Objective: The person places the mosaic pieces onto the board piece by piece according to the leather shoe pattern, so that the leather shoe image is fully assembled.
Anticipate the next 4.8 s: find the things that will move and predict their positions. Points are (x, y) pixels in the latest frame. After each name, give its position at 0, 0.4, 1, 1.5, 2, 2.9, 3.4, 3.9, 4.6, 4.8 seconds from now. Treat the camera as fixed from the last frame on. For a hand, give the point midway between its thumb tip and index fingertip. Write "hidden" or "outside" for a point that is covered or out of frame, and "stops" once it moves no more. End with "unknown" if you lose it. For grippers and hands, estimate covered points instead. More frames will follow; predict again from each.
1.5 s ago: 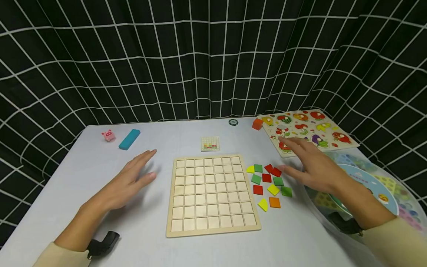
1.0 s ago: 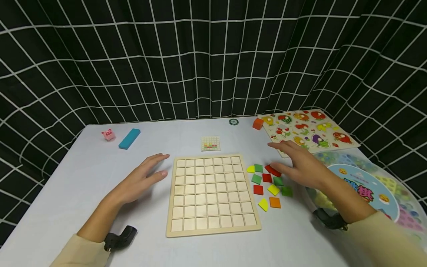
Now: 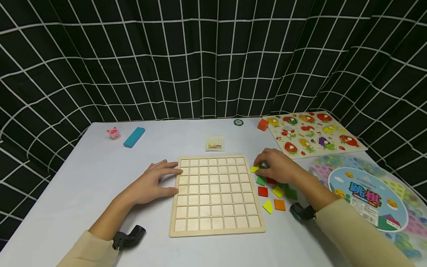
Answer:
yellow quarter-circle tile: (255, 169) (250, 159) (211, 174) (195, 187) stops
yellow quarter-circle tile: (268, 206) (268, 206) (268, 206) (268, 206) (268, 206) (268, 206) (269, 207) (271, 207) (240, 178) (228, 182)
right hand: (258, 171) (253, 160) (216, 172) (199, 186) (198, 190) (248, 192) (271, 209) (273, 210) (243, 181) (229, 179)

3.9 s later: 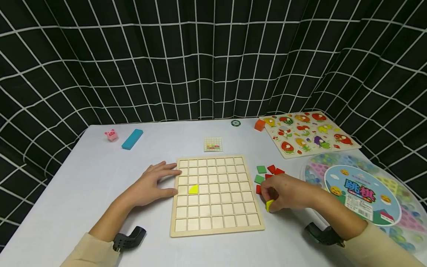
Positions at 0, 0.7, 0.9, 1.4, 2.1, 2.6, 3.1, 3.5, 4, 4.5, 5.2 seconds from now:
yellow quarter-circle tile: (270, 205) (238, 177) (227, 181) (214, 188) stops
yellow square tile: (277, 190) (277, 190) (277, 190) (277, 190) (277, 190) (277, 190) (276, 190) (276, 186) (239, 175) (208, 193) (203, 199)
right hand: (272, 207) (242, 179) (227, 178) (215, 185) (223, 186) (256, 183) (280, 193) (278, 189) (241, 174) (210, 191) (205, 198)

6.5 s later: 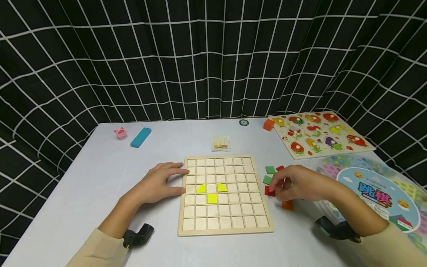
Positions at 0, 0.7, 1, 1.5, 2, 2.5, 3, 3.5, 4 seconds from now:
orange square tile: (288, 205) (285, 203) (282, 200) (258, 184) (213, 186) (200, 198) stops
right hand: (278, 198) (287, 207) (284, 202) (261, 185) (216, 185) (204, 197) (200, 200) (200, 202) (207, 197)

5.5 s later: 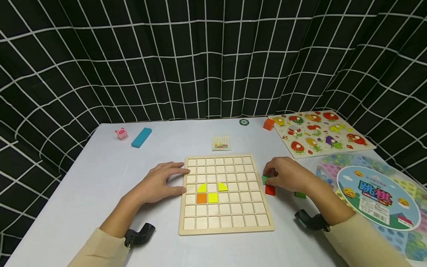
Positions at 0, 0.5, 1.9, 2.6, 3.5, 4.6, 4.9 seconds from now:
green square tile: (266, 180) (265, 178) (202, 209) stops
red square tile: (270, 190) (270, 190) (270, 190) (270, 190) (270, 190) (253, 186) (231, 192)
right hand: (268, 180) (269, 179) (204, 207) (205, 208) (262, 185) (256, 184) (235, 190)

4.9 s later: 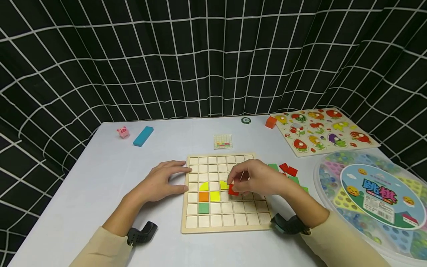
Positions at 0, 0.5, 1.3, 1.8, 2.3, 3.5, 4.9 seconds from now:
red square tile: (234, 191) (215, 206) stops
red square tile: (282, 177) (282, 177) (282, 177) (281, 177) (280, 177) (234, 195) (227, 207)
right hand: (237, 189) (218, 203) (230, 195) (268, 175) (283, 178) (236, 193) (246, 193)

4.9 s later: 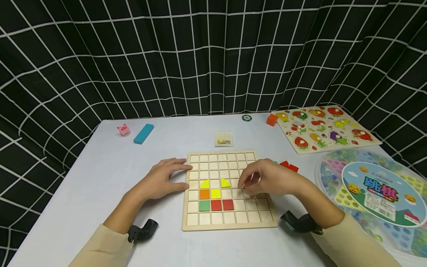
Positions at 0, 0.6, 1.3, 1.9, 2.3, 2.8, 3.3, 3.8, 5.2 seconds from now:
lime green square tile: (305, 190) (305, 190) (302, 190) (270, 182) (245, 195) (240, 204) stops
green square tile: (295, 179) (295, 179) (295, 179) (295, 179) (295, 179) (295, 179) (295, 179) hidden (277, 179)
right hand: (247, 191) (297, 186) (305, 193) (273, 182) (249, 193) (242, 201) (244, 202) (277, 182) (278, 180)

